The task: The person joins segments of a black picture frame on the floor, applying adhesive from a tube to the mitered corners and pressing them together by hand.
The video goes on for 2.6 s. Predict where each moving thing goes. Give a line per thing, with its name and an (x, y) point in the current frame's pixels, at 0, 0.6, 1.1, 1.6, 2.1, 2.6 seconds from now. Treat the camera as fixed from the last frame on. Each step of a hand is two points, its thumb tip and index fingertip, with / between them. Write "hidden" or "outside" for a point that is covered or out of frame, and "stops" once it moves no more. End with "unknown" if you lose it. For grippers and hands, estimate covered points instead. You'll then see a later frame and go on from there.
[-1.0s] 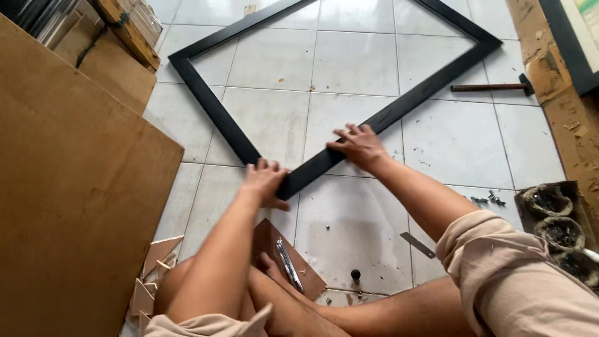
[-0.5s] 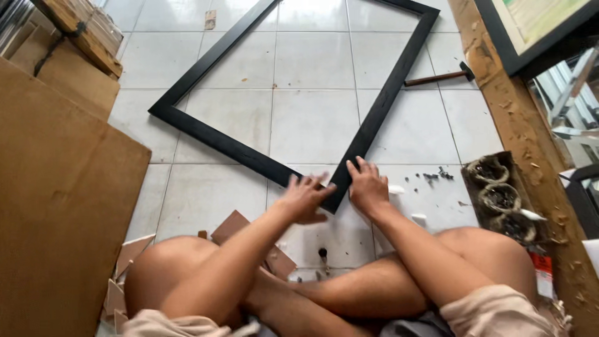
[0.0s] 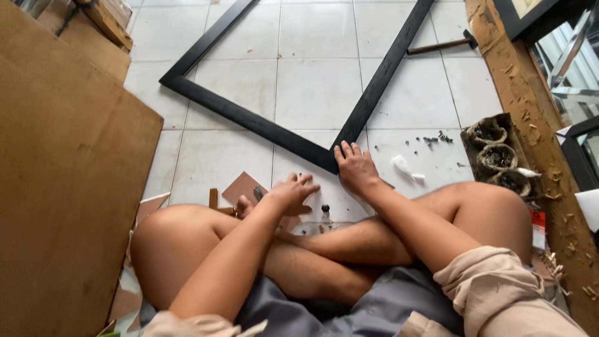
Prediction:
left hand: (311, 211)/(319, 186) (319, 208)/(325, 186) (213, 122)/(217, 127) (297, 131)/(300, 129) (219, 124)/(227, 134) (282, 123)/(295, 144)
right hand: (347, 169)/(337, 149) (349, 174)/(339, 151) (349, 176)/(339, 152) (349, 175)/(339, 152) (347, 176)/(339, 152) (356, 152)/(358, 160)

